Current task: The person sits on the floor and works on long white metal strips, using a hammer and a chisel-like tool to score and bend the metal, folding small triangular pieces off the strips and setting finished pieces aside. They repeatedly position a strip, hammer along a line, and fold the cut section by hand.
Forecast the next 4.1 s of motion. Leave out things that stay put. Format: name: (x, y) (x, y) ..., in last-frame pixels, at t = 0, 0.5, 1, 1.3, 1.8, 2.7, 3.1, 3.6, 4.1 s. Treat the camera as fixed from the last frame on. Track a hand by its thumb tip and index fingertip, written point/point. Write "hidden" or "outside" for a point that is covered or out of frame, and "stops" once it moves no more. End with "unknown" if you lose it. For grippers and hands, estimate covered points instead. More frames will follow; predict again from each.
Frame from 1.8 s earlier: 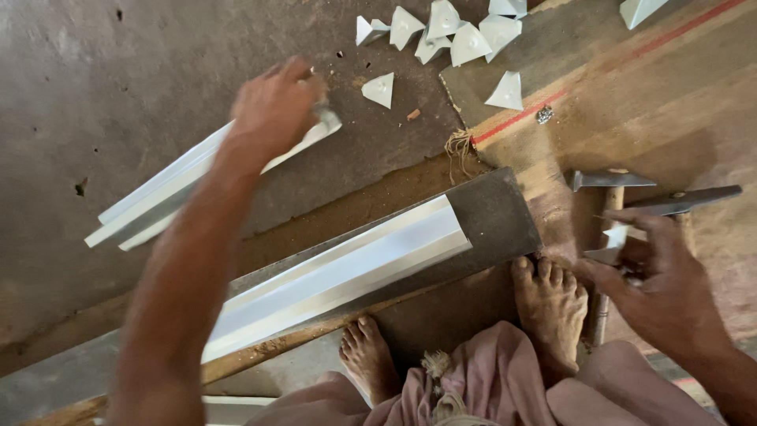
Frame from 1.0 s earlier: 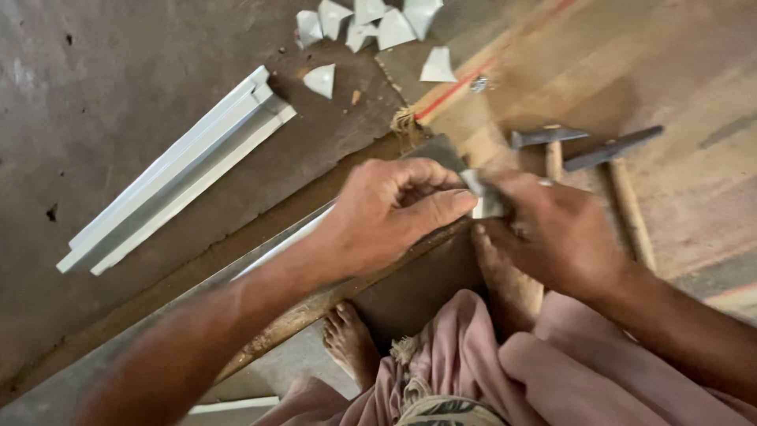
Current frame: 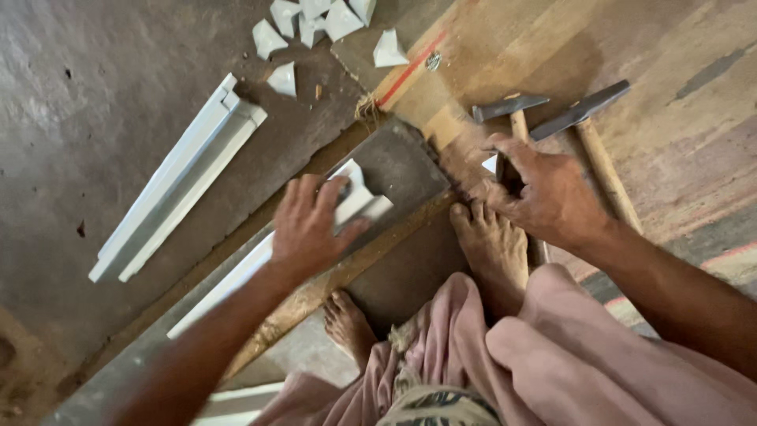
long white folded metal strip: (272, 254) (302, 233) (304, 231) (302, 230) (304, 229) (312, 225) (308, 226) (294, 226) (308, 224)
small hammer with dark wooden handle: (520, 133) (520, 133) (520, 133) (520, 133) (520, 133) (508, 166) (501, 158) (495, 174) (495, 174)
small white triangular metal corner piece: (494, 167) (440, 127) (425, 134) (420, 132) (421, 137) (420, 136) (417, 137) (412, 128) hidden
left hand: (374, 224)/(347, 171) (428, 191)/(403, 126) (417, 175)/(410, 132) (421, 178)/(407, 129) (430, 167)/(407, 138) (427, 163)/(407, 135) (426, 165)/(404, 137) (420, 162)/(408, 111) (425, 153)/(419, 131)
right hand: (482, 188)/(493, 132) (456, 147)/(443, 109) (464, 144)/(435, 120) (459, 187)/(432, 114) (480, 182)/(486, 124) (514, 204)/(515, 177) (510, 197)/(518, 170) (459, 171)/(434, 142) (433, 63)/(427, 34)

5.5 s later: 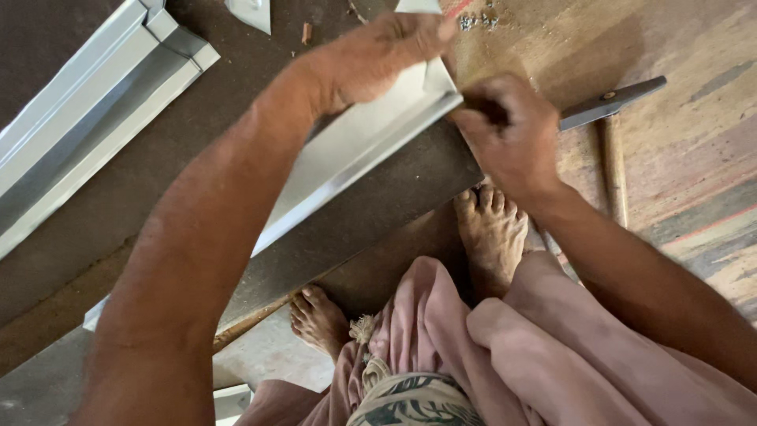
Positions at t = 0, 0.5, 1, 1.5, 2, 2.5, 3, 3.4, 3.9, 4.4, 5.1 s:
long white folded metal strip: (302, 189) (309, 199) (309, 204) (304, 202) (287, 207) (253, 226) (249, 231) (238, 237) (290, 278) (287, 271) (292, 267)
large hammer with light wooden handle: (614, 154) (615, 148) (562, 163) (539, 133) (575, 141) outside outside (754, 88) (730, 101) (631, 123) (631, 123)
small white triangular metal corner piece: (435, 80) (442, 99) (443, 97) (443, 91) (442, 89) (443, 82) (444, 84) (443, 91) (437, 126) stops
left hand: (452, 39)/(441, 65) (457, 58)/(447, 97) (458, 52)/(457, 91) (458, 54)/(457, 84) (459, 40)/(456, 51) (465, 27)/(469, 22) (463, 26)/(471, 27) (472, 57)/(467, 52) (420, 186)/(467, 123) (427, 179)/(463, 129) (426, 175)/(460, 125)
right hand: (461, 107)/(470, 100) (603, 182)/(641, 170) (560, 180)/(577, 170) (551, 175)/(577, 172) (596, 170)/(581, 188) (659, 146)/(655, 138) (700, 182)/(684, 171) (661, 136)/(655, 150) (659, 97)/(646, 132) (506, 9)/outside (513, 125)/(514, 121)

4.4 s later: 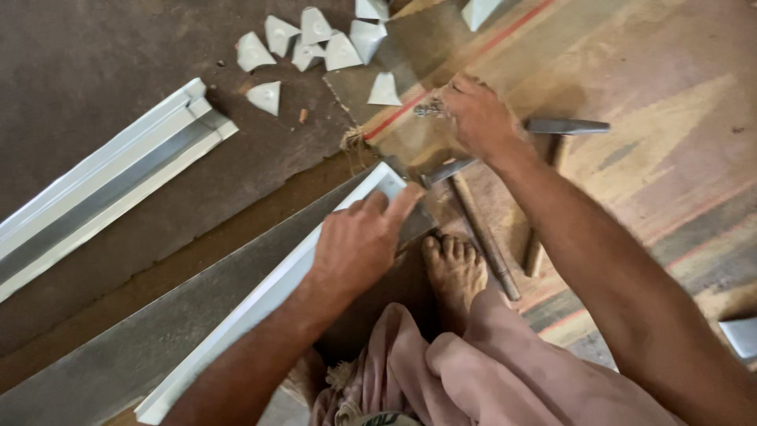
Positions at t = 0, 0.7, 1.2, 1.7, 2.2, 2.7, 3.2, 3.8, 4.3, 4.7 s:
long white folded metal strip: (270, 296) (274, 294) (277, 293) (326, 375) (337, 294) (335, 291) (310, 301) (310, 300) (303, 301) (299, 302)
large hammer with light wooden handle: (554, 178) (554, 178) (554, 178) (554, 178) (554, 178) (554, 178) (518, 228) (488, 238) (667, 269) (576, 233)
small white triangular metal corner piece: (392, 182) (391, 184) (390, 186) (438, 278) (421, 219) (431, 219) (432, 218) (431, 213) stops
left hand: (388, 225)/(413, 187) (388, 223)/(410, 184) (388, 221)/(409, 178) (436, 312)/(444, 252) (433, 248)/(425, 205) (423, 239)/(427, 199) (424, 238)/(429, 196) (426, 232)/(428, 193) (424, 233)/(424, 181) (424, 237)/(424, 180)
right hand: (447, 108)/(433, 95) (458, 188)/(458, 185) (431, 220)/(433, 217) (457, 262)/(427, 264) (432, 214)/(411, 215) (523, 217)/(567, 194) (539, 278)/(553, 276) (521, 284)/(544, 284) (569, 288)/(568, 287) (611, 260)/(620, 257)

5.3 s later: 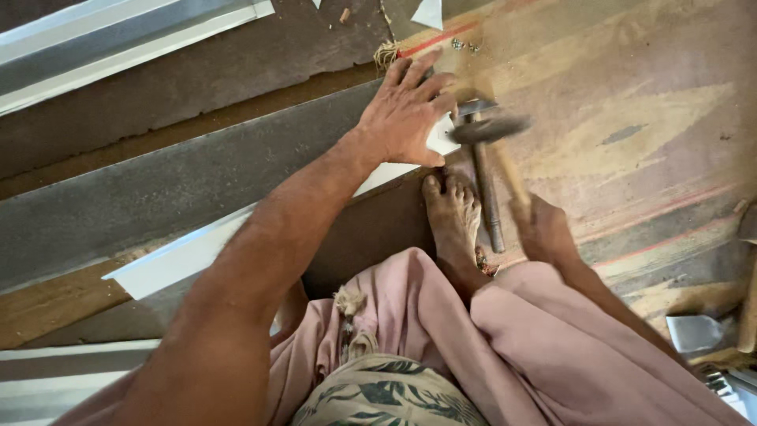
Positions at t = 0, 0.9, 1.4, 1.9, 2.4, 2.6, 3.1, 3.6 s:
long white folded metal strip: (290, 207) (252, 178) (260, 170) (252, 124) (182, 88) (261, 156) (277, 156) (277, 156)
small hammer with dark wooden handle: (484, 172) (514, 136) (479, 143) (502, 152) (525, 142) stops
large hammer with light wooden handle: (506, 168) (566, 178) stops
small white triangular metal corner piece: (448, 134) (400, 109) (399, 111) (390, 55) hidden hidden hidden hidden
left hand: (435, 163)/(447, 108) (378, 146)/(390, 86) (378, 152)/(382, 91) (375, 101)/(373, 30) outside (77, 184)/(12, 189) (120, 96)/(74, 35) outside
right hand: (518, 207)/(526, 211) (530, 177)/(549, 151) (497, 174)/(505, 151) (504, 192)/(513, 173) (428, 165)/(439, 109) (410, 141)/(412, 101) (464, 115)/(475, 84) (518, 136)/(517, 131)

